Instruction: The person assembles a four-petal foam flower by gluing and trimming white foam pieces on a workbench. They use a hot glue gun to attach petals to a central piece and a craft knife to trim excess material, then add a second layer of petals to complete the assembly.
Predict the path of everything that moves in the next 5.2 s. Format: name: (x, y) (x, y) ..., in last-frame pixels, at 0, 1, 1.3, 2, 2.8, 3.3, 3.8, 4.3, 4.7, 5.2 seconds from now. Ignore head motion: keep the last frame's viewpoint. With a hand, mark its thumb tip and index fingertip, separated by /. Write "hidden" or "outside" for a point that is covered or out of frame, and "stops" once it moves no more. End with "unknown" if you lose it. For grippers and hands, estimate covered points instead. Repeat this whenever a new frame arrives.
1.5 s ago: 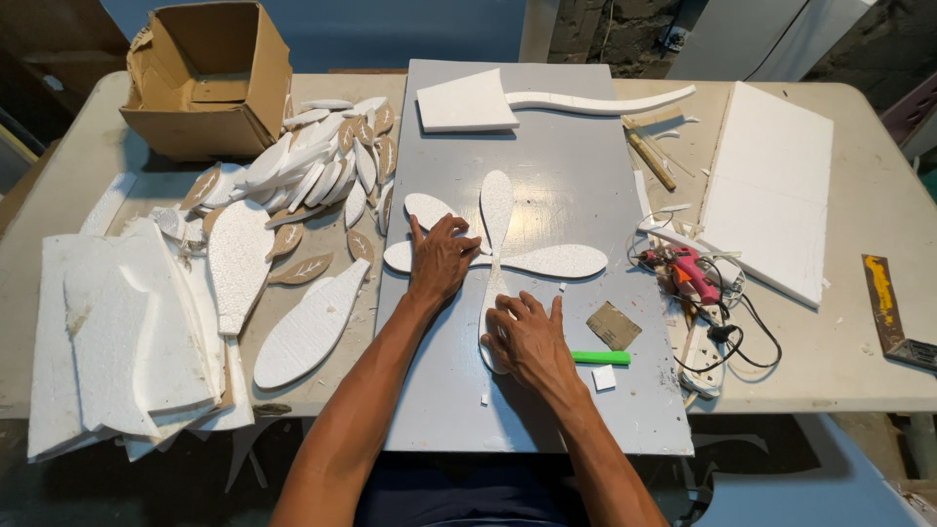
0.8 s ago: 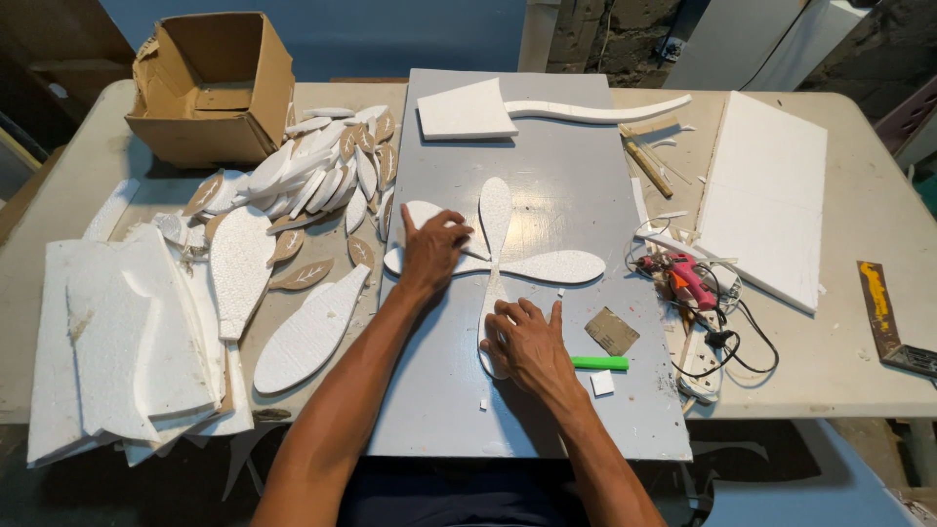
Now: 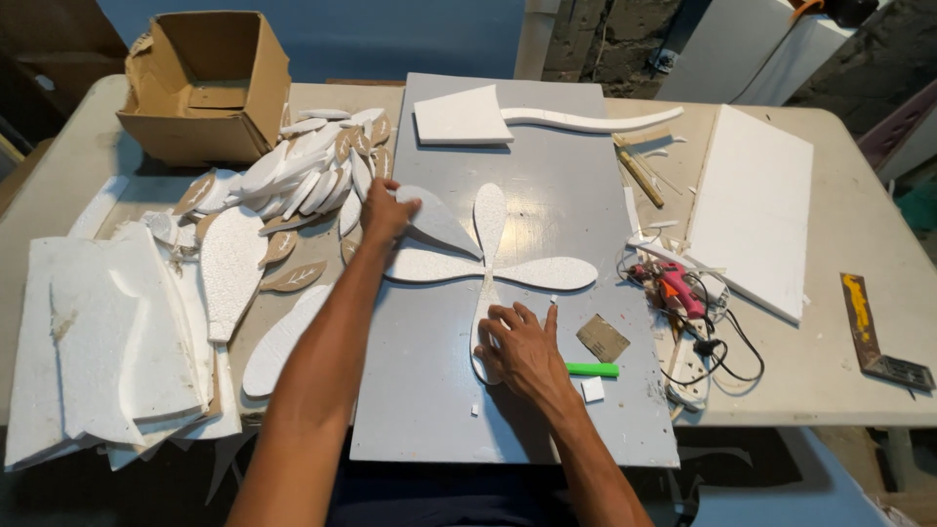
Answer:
single white foam petal: (432, 218) (444, 268) (434, 267) (430, 265) (428, 267) (428, 266) (419, 269) (473, 319) (455, 363) (450, 360)
green craft knife: (586, 369) (567, 366) (530, 351) (487, 348) (482, 341) (483, 340) (491, 345) (551, 254) (543, 267) (474, 316)
left hand: (419, 203)/(394, 188) (469, 288)/(462, 287) (457, 282)/(449, 286) (455, 285)/(447, 284) (456, 282)/(445, 286) (455, 283)/(444, 286) (444, 280)/(437, 273) (402, 323)/(405, 287) (473, 313)/(469, 303) (459, 308)/(456, 300)
right hand: (482, 349)/(477, 326) (584, 376)/(577, 369) (525, 363)/(529, 349) (484, 371)/(492, 347) (485, 362)/(486, 341) (485, 360)/(487, 339) (490, 366)/(486, 350) (533, 271)/(534, 259) (527, 274)/(523, 279) (475, 337)/(477, 314)

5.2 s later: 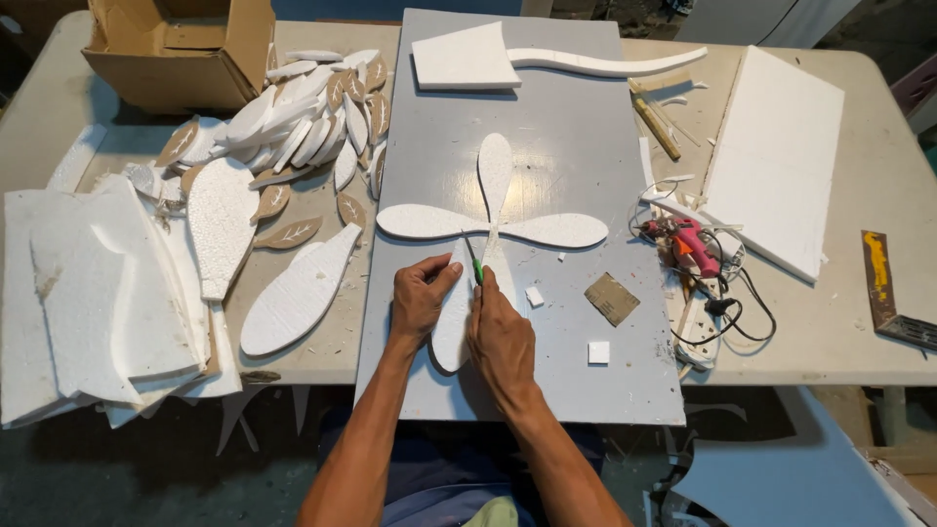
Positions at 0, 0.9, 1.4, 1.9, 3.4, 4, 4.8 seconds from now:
single white foam petal: (452, 319) (451, 320) (450, 319) (449, 321) (450, 325) (425, 164) (449, 177)
green craft knife: (479, 274) (475, 273) (473, 270) (471, 269) (503, 260) (592, 293) (584, 296)
left hand: (462, 265)/(459, 257) (462, 266)/(459, 257) (460, 267)/(457, 257) (459, 266)/(456, 257) (458, 269)/(458, 258) (455, 207)/(463, 199) (486, 233)/(476, 213)
right hand: (479, 296)/(481, 272) (477, 295)/(478, 272) (475, 297)/(479, 273) (471, 299)/(478, 274) (525, 272)/(508, 262) (595, 314)/(596, 293) (590, 313)/(592, 293)

